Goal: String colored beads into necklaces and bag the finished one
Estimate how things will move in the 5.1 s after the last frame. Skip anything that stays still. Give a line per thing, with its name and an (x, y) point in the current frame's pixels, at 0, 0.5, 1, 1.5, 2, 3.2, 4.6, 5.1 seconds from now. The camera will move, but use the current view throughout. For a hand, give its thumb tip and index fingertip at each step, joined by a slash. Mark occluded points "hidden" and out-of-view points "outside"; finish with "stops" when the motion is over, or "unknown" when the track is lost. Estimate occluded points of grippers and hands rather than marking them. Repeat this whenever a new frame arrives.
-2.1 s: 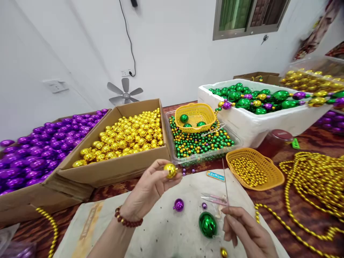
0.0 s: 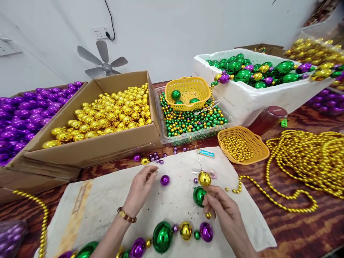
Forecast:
long beading needle: (200, 165) (197, 164) (199, 168) (203, 165) (201, 162) (188, 163) (179, 169) (178, 168)
large gold bead: (204, 178) (202, 181) (204, 181) (208, 182) (207, 178) (197, 181) (192, 187) (191, 187)
small green bead: hidden hidden hidden hidden (190, 129) (191, 170) (184, 176) (183, 175)
large purple bead: (165, 181) (165, 181) (165, 181) (165, 181) (165, 181) (167, 179) (167, 148) (168, 148)
left hand: (160, 173)/(162, 168) (174, 152)/(177, 148) (174, 162)/(176, 162) (184, 121)/(182, 119) (188, 125)/(191, 125) (170, 181)/(169, 171) (162, 147)/(167, 145) (164, 148)/(170, 141)
right hand: (210, 194)/(204, 191) (207, 192)/(202, 197) (210, 193)/(205, 197) (213, 191)/(207, 195) (212, 190)/(205, 192) (205, 192)/(201, 196) (200, 198)/(195, 203) (200, 198)/(194, 201)

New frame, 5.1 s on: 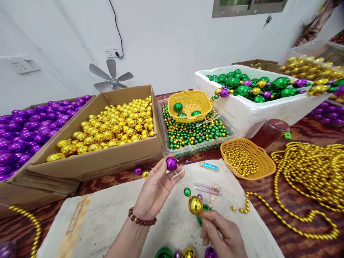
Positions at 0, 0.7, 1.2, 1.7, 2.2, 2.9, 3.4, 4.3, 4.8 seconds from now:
long beading needle: (182, 183) (195, 182) (186, 179) (186, 181) (188, 174) (204, 168) (192, 168) (187, 170) (187, 170)
large gold bead: (195, 206) (204, 199) (195, 198) (196, 199) (198, 193) (213, 188) (206, 188) (203, 188) (200, 187)
small green bead: (187, 192) (197, 187) (188, 184) (189, 187) (191, 181) (207, 178) (198, 177) (194, 178) (193, 178)
large purple bead: (172, 163) (190, 167) (182, 162) (181, 162) (191, 169) (204, 167) (191, 168) (187, 170) (187, 170)
small gold bead: hidden hidden hidden hidden hidden hidden (178, 147) (175, 153) (179, 159)
multicolored bead necklace strand: (164, 253) (164, 253) (164, 253) (164, 253) (164, 253) (218, 236) (215, 235) (212, 240) (206, 247)
left hand: (168, 163)/(173, 156) (186, 167)/(190, 159) (179, 162)/(181, 157) (179, 162)/(178, 156) (189, 169)/(190, 163) (195, 138)/(196, 138) (176, 145)/(183, 144) (173, 152)/(177, 146) (176, 156)/(178, 155)
right hand: (205, 220)/(199, 223) (211, 207)/(206, 213) (203, 212)/(198, 213) (204, 205)/(201, 216) (205, 201)/(201, 207) (218, 194)/(215, 201) (215, 195)/(211, 204) (212, 195)/(209, 205) (207, 191)/(205, 199)

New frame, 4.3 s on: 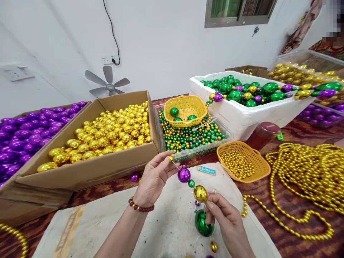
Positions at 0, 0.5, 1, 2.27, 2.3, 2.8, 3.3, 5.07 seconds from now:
long beading needle: (184, 176) (184, 175) (182, 181) hidden hidden hidden hidden (199, 169)
large gold bead: (200, 193) (198, 192) (193, 194) hidden hidden (201, 221) stops
small green bead: (191, 183) (190, 183) (189, 189) hidden hidden hidden (193, 228) (193, 228)
large purple bead: (184, 175) (184, 175) (183, 182) hidden hidden (192, 229) (184, 232) (184, 233)
small gold bead: (171, 158) (176, 165) (178, 177) hidden hidden hidden hidden (174, 230)
multicolored bead necklace strand: (211, 247) (205, 256) outside outside outside outside outside outside
left hand: (170, 158)/(173, 152) (172, 162)/(174, 161) (173, 168)/(174, 172) (206, 213)/(215, 217) (207, 213)/(215, 218) (193, 222)/(200, 221) (181, 223)/(188, 227) (191, 110)/(186, 98)
right hand: (209, 200)/(207, 211) (204, 196)/(203, 204) (202, 200)/(199, 203) unknown

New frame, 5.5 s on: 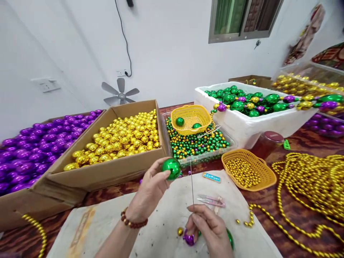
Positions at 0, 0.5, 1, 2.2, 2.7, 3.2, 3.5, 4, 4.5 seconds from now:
long beading needle: (192, 183) (181, 182) (184, 183) (163, 212) (161, 209) (162, 210) (154, 188) (177, 189) (187, 180)
large green bead: (171, 169) (173, 206) (159, 202) (141, 183) (145, 190) (143, 192) (158, 200) (181, 198) (193, 197)
left hand: (171, 169)/(173, 158) (169, 206)/(170, 199) (159, 205)/(159, 187) (136, 185)/(138, 173) (141, 196)/(140, 176) (140, 195)/(140, 178) (155, 207)/(152, 186) (168, 200)/(169, 185) (169, 187)/(172, 184)
right hand: (194, 212)/(188, 211) (182, 203)/(178, 204) (186, 208)/(182, 205) (176, 239)/(170, 239) (170, 224)/(165, 229) (173, 224)/(168, 230) (171, 217)/(164, 218) (188, 208)/(187, 217) (199, 207)/(198, 217)

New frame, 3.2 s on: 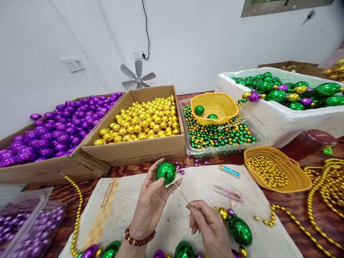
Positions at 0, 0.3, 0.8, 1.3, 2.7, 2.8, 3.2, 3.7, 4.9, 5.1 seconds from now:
long beading needle: (181, 193) (173, 171) (195, 175) (205, 169) (183, 184) (182, 182) (182, 171) (214, 165) (341, 109) (311, 109)
large green bead: (166, 173) (180, 183) (199, 185) (211, 186) (193, 198) (190, 194) (190, 191) (194, 199) (188, 204) (191, 209)
left hand: (163, 176)/(162, 160) (177, 189)/(173, 169) (187, 184)/(188, 171) (184, 173)/(187, 170) (172, 168)/(173, 159) (175, 171)/(178, 165) (187, 170)/(193, 172) (202, 181)/(204, 192) (186, 189)/(187, 196) (188, 193)/(190, 201)
right hand: (193, 207)/(186, 211) (191, 200)/(183, 200) (207, 195)/(205, 203) (218, 197)/(215, 205) (203, 208)/(203, 218) (200, 203)/(199, 212) (200, 195)/(197, 197) (212, 166)/(211, 170) (317, 123)/(326, 126) (291, 125)/(294, 126)

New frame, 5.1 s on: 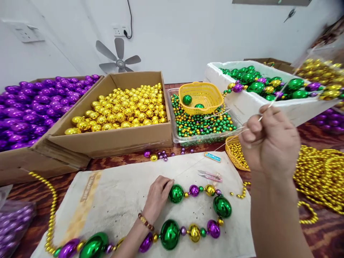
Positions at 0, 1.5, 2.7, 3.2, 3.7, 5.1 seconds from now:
long beading needle: (279, 95) (194, 124) (190, 156) (180, 171) (180, 172) (200, 152)
large gold bead: (154, 158) (154, 158) (163, 158) (162, 148) (163, 148) (200, 166)
left hand: (173, 180)/(175, 187) (174, 164)/(179, 154) (162, 157)/(163, 154) (156, 146)/(163, 143) (158, 146)/(163, 142) (195, 124)/(193, 122)
right hand: (263, 110)/(265, 110) (193, 145)/(191, 149) (196, 173)/(192, 171) (193, 187)/(188, 189) (192, 186)/(187, 190) (201, 177)/(198, 179)

